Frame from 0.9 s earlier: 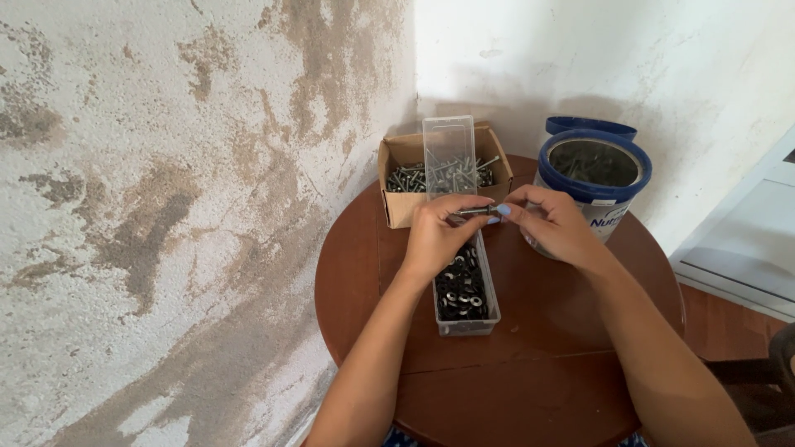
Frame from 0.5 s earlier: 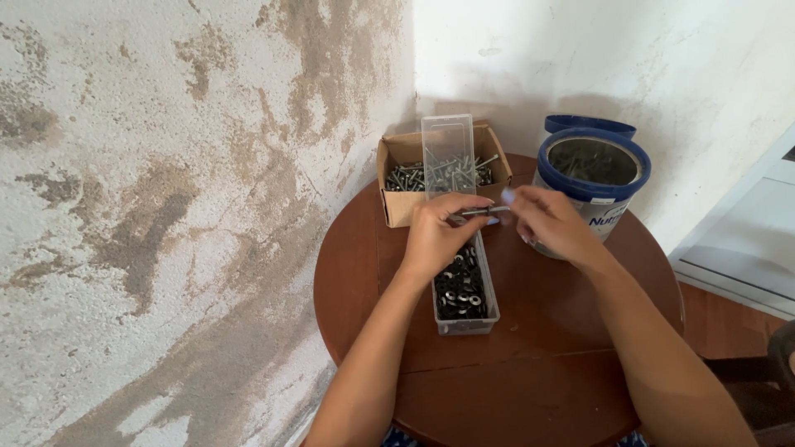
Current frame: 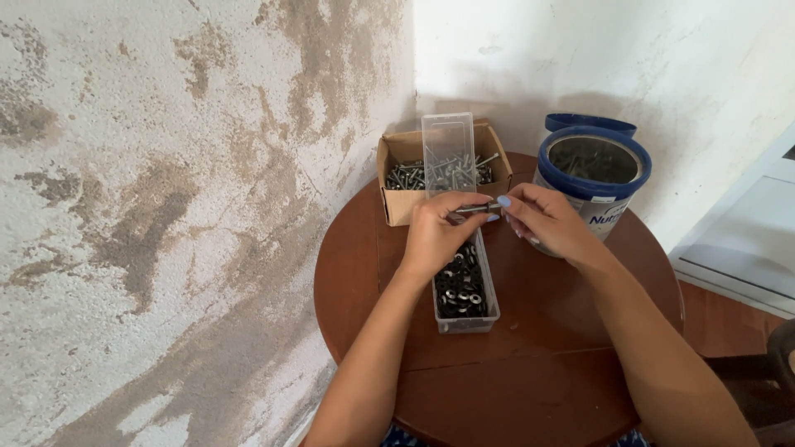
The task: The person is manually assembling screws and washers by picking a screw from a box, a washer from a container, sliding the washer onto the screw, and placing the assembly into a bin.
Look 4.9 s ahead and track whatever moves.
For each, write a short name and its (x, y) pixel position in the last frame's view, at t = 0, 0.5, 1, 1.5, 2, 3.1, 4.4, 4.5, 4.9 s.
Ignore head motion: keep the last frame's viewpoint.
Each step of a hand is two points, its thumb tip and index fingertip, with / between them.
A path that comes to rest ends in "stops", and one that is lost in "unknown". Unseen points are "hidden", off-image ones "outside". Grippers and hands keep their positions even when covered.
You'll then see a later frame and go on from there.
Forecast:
right hand: (502, 195)/(504, 216) (499, 209)/(502, 199) (504, 192)/(509, 221) (507, 208)/(507, 195) (509, 188)/(505, 214) (502, 207)/(503, 192) (501, 188)/(497, 213) (499, 189)/(504, 231) (496, 193)/(499, 219)

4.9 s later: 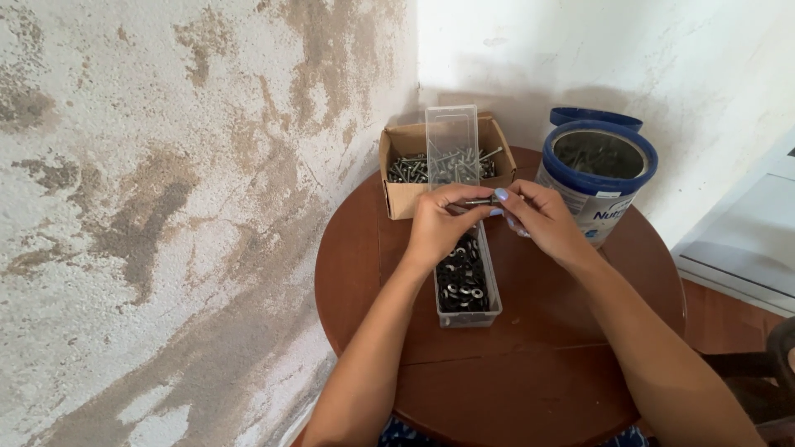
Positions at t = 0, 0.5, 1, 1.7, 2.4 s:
right hand: (501, 188)/(503, 214) (499, 198)/(499, 196) (502, 184)/(513, 217) (510, 182)/(505, 215) (500, 194)/(497, 207)

